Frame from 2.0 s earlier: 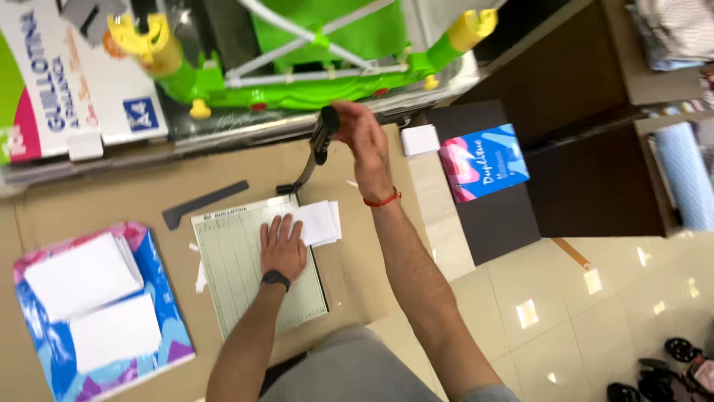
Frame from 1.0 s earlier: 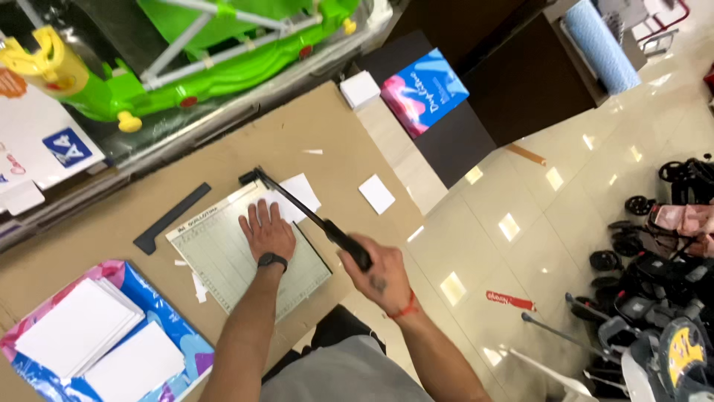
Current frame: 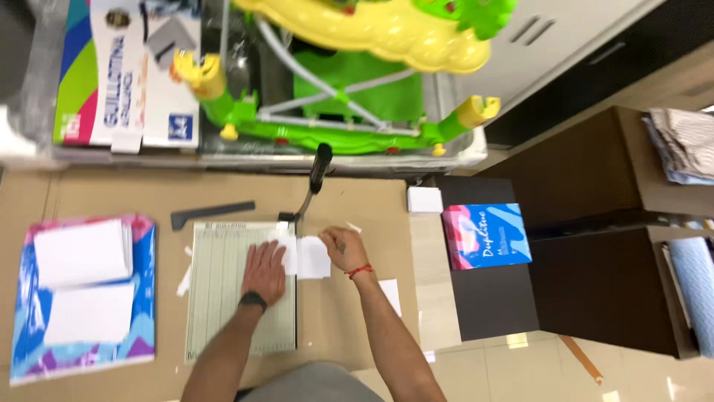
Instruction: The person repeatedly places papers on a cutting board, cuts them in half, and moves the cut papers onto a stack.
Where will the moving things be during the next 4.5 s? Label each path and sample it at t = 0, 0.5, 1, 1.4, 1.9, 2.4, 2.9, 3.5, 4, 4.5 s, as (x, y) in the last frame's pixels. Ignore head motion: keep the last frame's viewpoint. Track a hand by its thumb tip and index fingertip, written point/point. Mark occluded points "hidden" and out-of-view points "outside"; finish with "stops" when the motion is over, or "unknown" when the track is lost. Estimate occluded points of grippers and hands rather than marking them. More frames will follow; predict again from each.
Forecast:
small bunch of white paper: (305, 257) (313, 257) (321, 260) (339, 292) (362, 369) (265, 306) (257, 302) (258, 298) (257, 300) (364, 302)
left hand: (284, 263)/(286, 243) (286, 268)/(289, 248) (308, 263)/(312, 239) (333, 304)/(341, 277) (345, 367)/(352, 333) (242, 311)/(252, 300) (237, 309)/(247, 296) (248, 296)/(254, 289) (252, 308)/(261, 295) (286, 307)/(287, 296)
right hand: (319, 232)/(319, 239) (319, 261)/(324, 262) (343, 316)/(346, 317) (361, 368)/(363, 381) (365, 376)/(370, 371) (284, 309)/(278, 302) (266, 306)/(261, 295) (263, 293)/(259, 291) (267, 304)/(264, 294) (371, 315)/(371, 315)

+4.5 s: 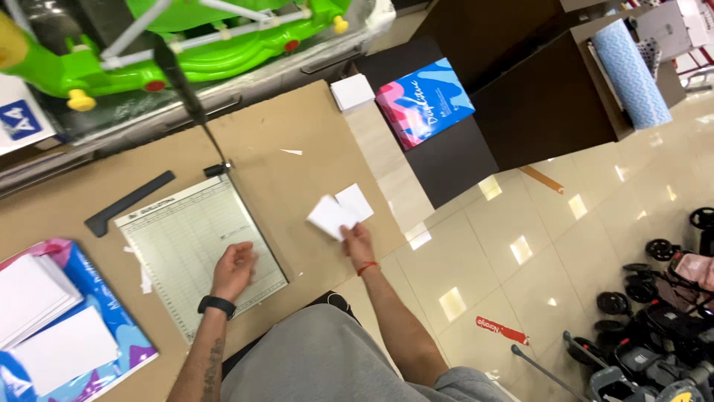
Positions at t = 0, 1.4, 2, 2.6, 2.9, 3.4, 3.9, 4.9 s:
small bunch of white paper: (331, 218) (367, 192) stops
small bunch of white paper: (65, 352) (65, 352) (65, 352) (56, 351) (49, 356) (51, 348) stops
left hand: (253, 256)/(250, 245) (227, 333)/(227, 323) (144, 395)/(148, 381) (93, 381)/(84, 372) (82, 378)/(78, 368) (77, 363)/(78, 354) (74, 363)/(76, 356) (68, 364)/(71, 359)
right hand: (341, 225)/(342, 225) (178, 330)/(197, 320) (93, 366)/(67, 341) (87, 357)/(65, 340) (77, 359)/(68, 347) (89, 367)/(73, 338) (71, 372)/(65, 339) (63, 366)/(59, 339)

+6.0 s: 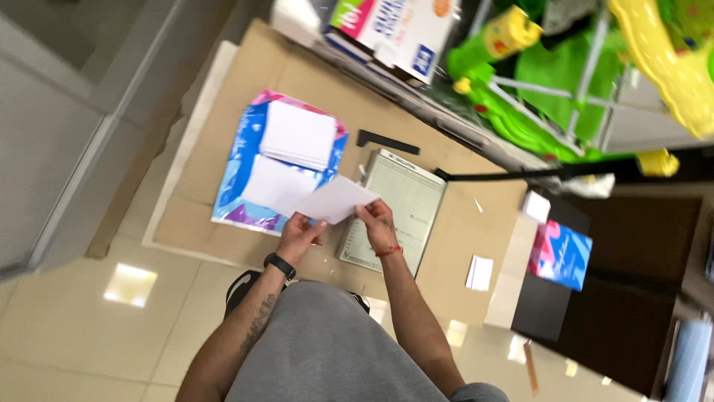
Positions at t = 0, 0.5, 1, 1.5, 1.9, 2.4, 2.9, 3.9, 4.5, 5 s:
black paper cutter lever: (558, 173) (558, 173) (558, 173) (558, 173) (558, 173) (558, 173) (558, 173) (558, 173) (448, 255) (501, 267)
small bunch of white paper: (336, 200) (391, 239) (390, 232) (407, 244) (438, 231) (438, 215) (441, 213) (443, 216) (447, 218) (451, 218)
left hand: (326, 222)/(318, 211) (369, 229)/(377, 225) (375, 229)/(380, 225) (393, 237)/(389, 236) (421, 229)/(413, 211) (431, 224)/(435, 209) (431, 221)/(436, 207) (434, 225)/(440, 209) (437, 225)/(443, 208) (440, 225)/(446, 208)
right hand: (354, 206)/(356, 196) (407, 249)/(412, 242) (402, 241)/(401, 236) (425, 253)/(425, 249) (445, 232)/(445, 234) (446, 215)/(445, 216) (449, 214)/(447, 214) (555, 198)/(535, 188) (433, 313)/(441, 313) (493, 300)/(504, 297)

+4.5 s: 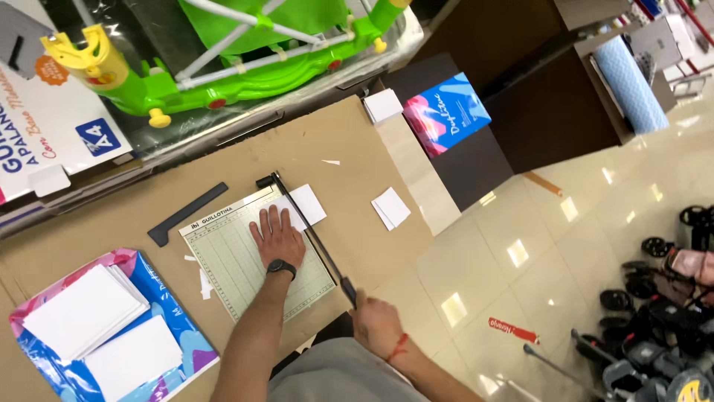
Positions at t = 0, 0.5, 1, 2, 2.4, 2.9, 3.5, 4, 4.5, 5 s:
black paper cutter lever: (321, 248) (336, 245) (298, 144) (289, 127) stops
small bunch of white paper: (134, 357) (134, 357) (134, 357) (134, 357) (134, 357) (134, 357) (134, 357) (125, 359) (114, 367) (106, 376)
left hand: (294, 228)/(286, 208) (295, 227)/(286, 207) (300, 227)/(289, 204) (294, 230)/(285, 210) (296, 232)/(287, 210) (285, 351)/(279, 330) (174, 400)/(172, 388) (157, 401)/(153, 393) outside/(137, 397) outside/(150, 394)
right hand: (349, 311)/(359, 301) (353, 282)/(364, 265) (289, 123)/(304, 106) (316, 207)/(317, 208) (342, 256)/(347, 256) (244, 317)/(248, 309) (143, 391)/(115, 367) (146, 378)/(118, 354) (127, 384)/(111, 359) (112, 377)/(118, 367)

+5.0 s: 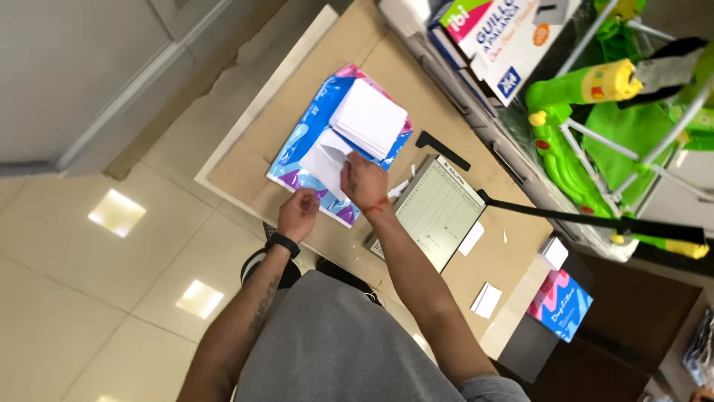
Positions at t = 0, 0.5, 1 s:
small bunch of white paper: (340, 160) (410, 251) (418, 256)
left hand: (318, 200)/(315, 191) (394, 239)/(400, 239) (409, 247)/(414, 238)
right hand: (344, 165)/(348, 165) (420, 259)/(425, 254) (423, 268)/(425, 263)

